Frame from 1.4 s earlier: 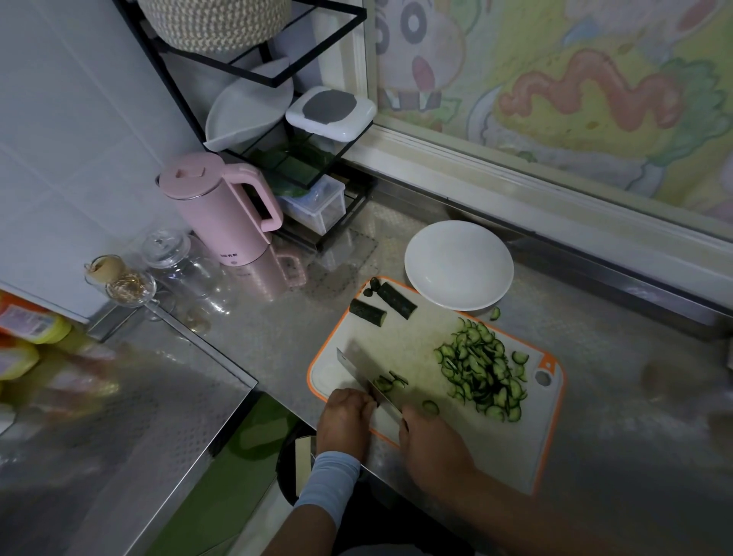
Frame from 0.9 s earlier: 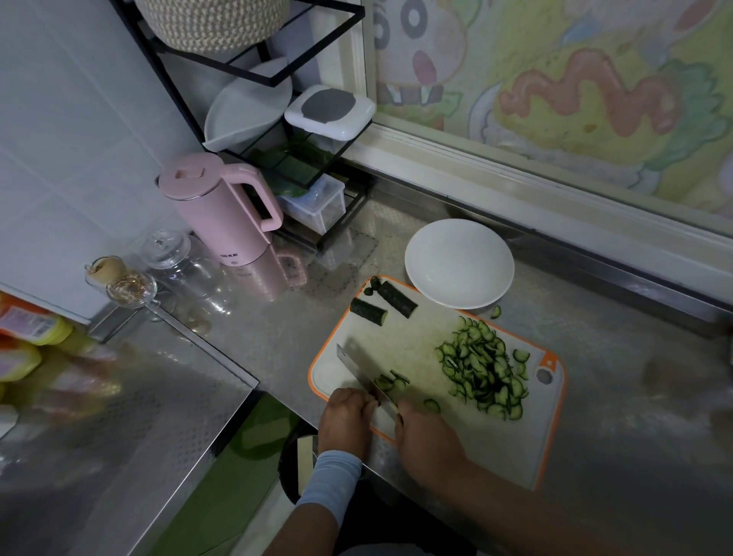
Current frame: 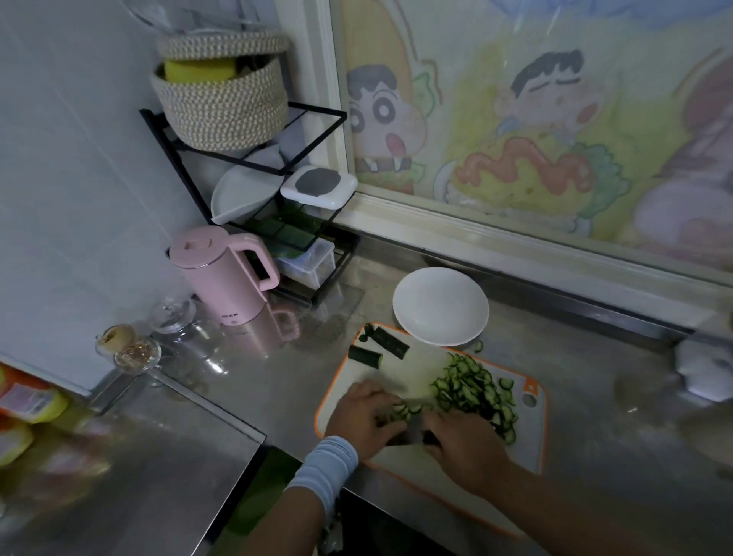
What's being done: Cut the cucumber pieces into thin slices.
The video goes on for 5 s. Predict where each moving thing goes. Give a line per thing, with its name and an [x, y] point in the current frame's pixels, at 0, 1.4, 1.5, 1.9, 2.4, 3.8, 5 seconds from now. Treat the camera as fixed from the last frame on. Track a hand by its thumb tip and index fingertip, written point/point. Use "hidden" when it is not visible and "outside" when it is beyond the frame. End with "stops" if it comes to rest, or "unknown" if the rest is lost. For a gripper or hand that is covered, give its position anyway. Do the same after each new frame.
kitchen knife: [410, 431] [433, 416] [433, 414] [401, 427] [455, 406] [466, 401] [498, 404]
small bunch of cucumber slices: [401, 412] [411, 395] [413, 396] [414, 406] [425, 386] [435, 380] hidden
large pile of cucumber slices: [475, 393] [475, 393] [475, 393] [475, 393] [475, 393] [492, 395] [486, 392]
left hand: [403, 421]/[398, 400] [381, 415]/[404, 397] [371, 403]/[393, 390] [339, 413]/[349, 399] [382, 394]/[385, 371] [423, 387]/[423, 364] [452, 372]/[453, 384]
right hand: [429, 447]/[434, 437] [467, 427]/[466, 426] [464, 426]/[463, 420] [425, 439]/[439, 456] [477, 441]/[473, 435] [478, 433]/[470, 429] [528, 427]/[520, 413]

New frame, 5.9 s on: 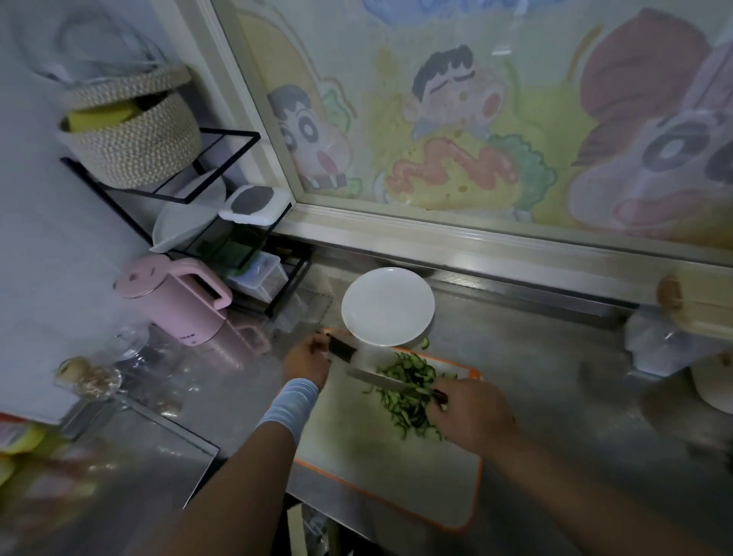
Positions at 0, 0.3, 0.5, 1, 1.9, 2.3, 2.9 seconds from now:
kitchen knife: [393, 383] [348, 365] [340, 367] [331, 387] [328, 396] stops
short cucumber piece: [315, 363] [315, 363] [323, 366] [327, 400] [332, 408] stops
left hand: [314, 356]/[333, 348] [292, 371]/[305, 357] [319, 364]/[322, 365] [325, 391]/[329, 387] [328, 442]/[337, 417] [325, 412]/[330, 399] [328, 415]/[335, 407]
right hand: [432, 398]/[439, 402] [367, 392]/[367, 394] [356, 392]/[354, 388] [346, 406]/[345, 392] [348, 417]/[347, 401] [358, 427]/[352, 409] [355, 405]/[347, 405]

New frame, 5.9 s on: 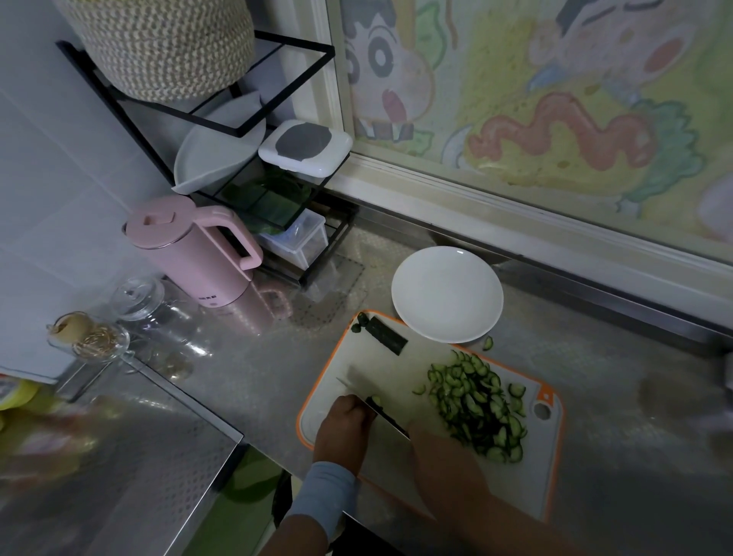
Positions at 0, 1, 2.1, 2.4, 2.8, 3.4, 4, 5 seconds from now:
kitchen knife: [380, 413] [369, 402] [374, 413] [366, 404] [371, 412] [372, 416] [368, 418] [365, 414]
left hand: [375, 424]/[372, 425] [372, 429]/[371, 429] [370, 428]/[367, 427] [368, 417]/[364, 418] [371, 429]/[367, 428] [368, 411]/[365, 411] [364, 413]/[361, 416] [362, 418]/[364, 420]
right hand: [428, 426]/[418, 455] [399, 411]/[399, 417] [411, 439]/[406, 434] [394, 429]/[390, 401] [407, 454]/[406, 441] [411, 480]/[409, 449] [408, 447]/[399, 425] [399, 462]/[405, 436]

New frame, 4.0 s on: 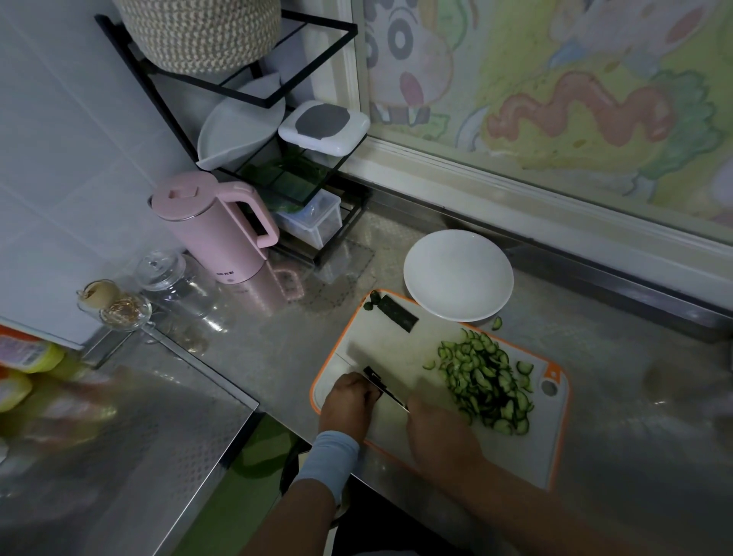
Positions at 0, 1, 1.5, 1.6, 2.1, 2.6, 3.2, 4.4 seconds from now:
left hand: [375, 384]/[373, 387] [374, 388]/[376, 391] [375, 391]/[373, 400] [375, 390]/[375, 396] [373, 391]/[373, 394] [370, 392]/[373, 396] [371, 398]/[370, 405] [369, 395]/[368, 397]
right hand: [419, 415]/[410, 395] [409, 430]/[415, 407] [414, 413]/[409, 399] [415, 414]/[409, 386] [410, 411]/[402, 393] [401, 404]/[395, 378] [419, 464]/[415, 421] [410, 420]/[404, 393]

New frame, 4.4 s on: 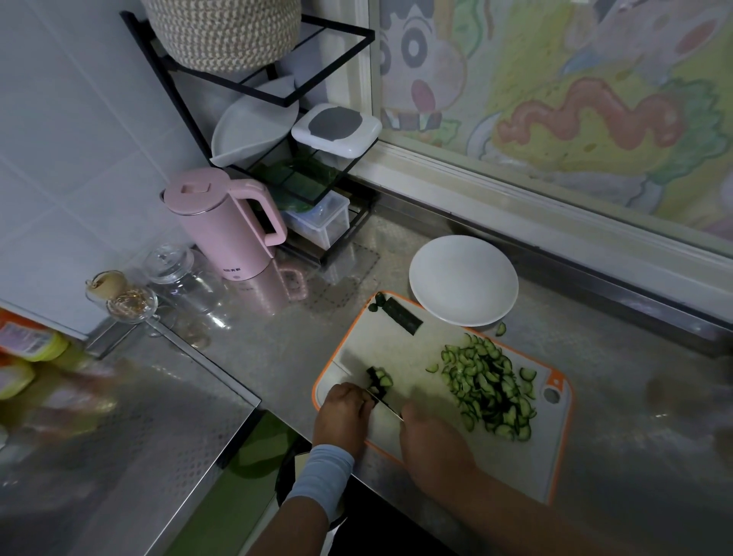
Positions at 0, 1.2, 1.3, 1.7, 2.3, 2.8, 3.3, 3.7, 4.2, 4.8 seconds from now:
right hand: [413, 421]/[407, 394] [402, 424]/[404, 391] [397, 428]/[402, 391] [417, 428]/[412, 400] [416, 433]/[412, 415] [411, 424]/[403, 398] [417, 431]/[413, 402] [408, 424]/[403, 412] [416, 436]/[413, 413] [413, 434]/[410, 430]

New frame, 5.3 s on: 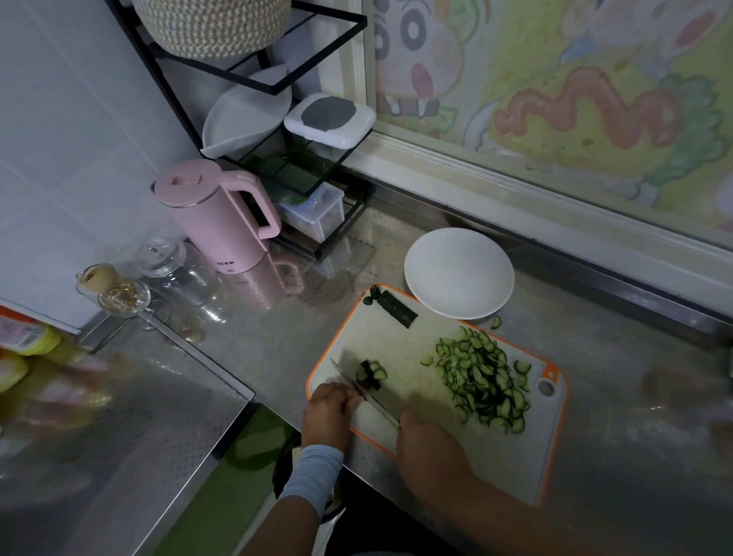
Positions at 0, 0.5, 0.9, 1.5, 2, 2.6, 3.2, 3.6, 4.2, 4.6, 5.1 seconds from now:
kitchen knife: [370, 398] [370, 396] [360, 382] [386, 370] [396, 386] [396, 378] [399, 367] [397, 378] [468, 362] [513, 351] [487, 354]
small bunch of cucumber slices: [372, 374] [372, 374] [372, 374] [398, 366] [398, 371] [390, 356] [375, 376] [408, 364] [443, 352] hidden hidden
left hand: [357, 398]/[358, 399] [358, 398]/[358, 398] [359, 399]/[360, 399] [317, 348]/[321, 343] [394, 354]/[397, 351] [364, 376]/[389, 376] [310, 370]/[324, 354] [329, 379]/[340, 359] [416, 361]/[422, 326] [435, 355]/[444, 327] [447, 386]/[450, 376]
right hand: [404, 429]/[400, 418] [406, 425]/[401, 411] [390, 409]/[390, 398] [415, 393]/[425, 383] [419, 401]/[430, 395] [414, 383]/[422, 381] [426, 388]/[428, 403] [407, 415]/[406, 401] [487, 407]/[480, 401] [540, 382]/[530, 367] [516, 388]/[504, 374]

